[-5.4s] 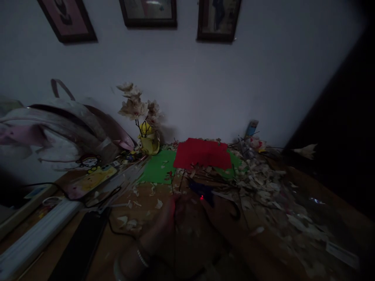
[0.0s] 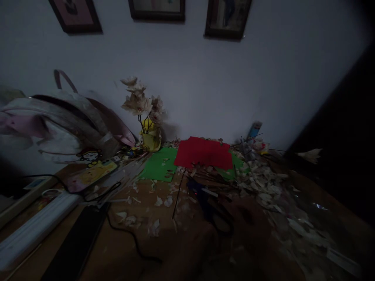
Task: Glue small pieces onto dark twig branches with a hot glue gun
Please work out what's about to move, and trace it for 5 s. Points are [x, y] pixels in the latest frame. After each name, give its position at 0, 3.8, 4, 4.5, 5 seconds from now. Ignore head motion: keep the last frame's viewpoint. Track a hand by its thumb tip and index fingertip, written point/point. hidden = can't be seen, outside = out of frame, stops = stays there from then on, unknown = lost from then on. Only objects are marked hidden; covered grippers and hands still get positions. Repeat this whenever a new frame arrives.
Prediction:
right hand: [229, 205]/[229, 208] [223, 204]/[224, 205] [223, 203]/[224, 206] [229, 201]/[228, 201] [241, 195]/[236, 201]

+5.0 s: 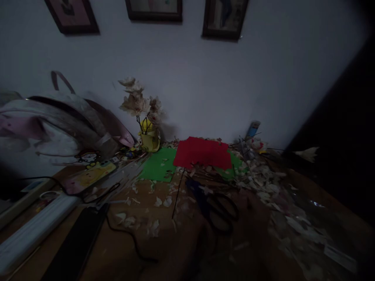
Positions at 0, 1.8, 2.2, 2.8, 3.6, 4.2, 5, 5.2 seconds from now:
thin dark twig: hidden [168, 205] [166, 199] [143, 202] [131, 209] stops
right hand: [240, 194]/[235, 200] [206, 214]/[203, 216] [200, 229]/[198, 230] [214, 203]/[210, 203] [209, 219]/[208, 223] [192, 220]/[191, 215] [214, 209]/[214, 204] [216, 207]/[218, 201]

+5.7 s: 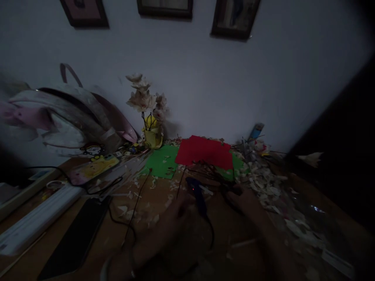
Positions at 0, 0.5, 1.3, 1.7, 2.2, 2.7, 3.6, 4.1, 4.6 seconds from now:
black scissors: [225, 187] [213, 191] [222, 192] stops
blue hot glue gun: [197, 193] [192, 191] [181, 189] [182, 191] [179, 183] [189, 200] [189, 200] [187, 199] [181, 196]
left hand: [190, 210]/[196, 202] [198, 215]/[204, 198] [187, 211]/[190, 206] [186, 208]/[190, 199] [183, 193]/[184, 191] [189, 201]/[190, 203] [190, 219]/[193, 202] [186, 220]/[190, 206] [179, 205]/[185, 200]
right hand: [228, 191]/[230, 191] [218, 197]/[218, 194] [196, 205]/[195, 191] [193, 209]/[191, 195] [190, 205]/[186, 192] [193, 202]/[188, 194] [200, 198]/[198, 197] [211, 193]/[207, 194] [209, 193]/[206, 194]

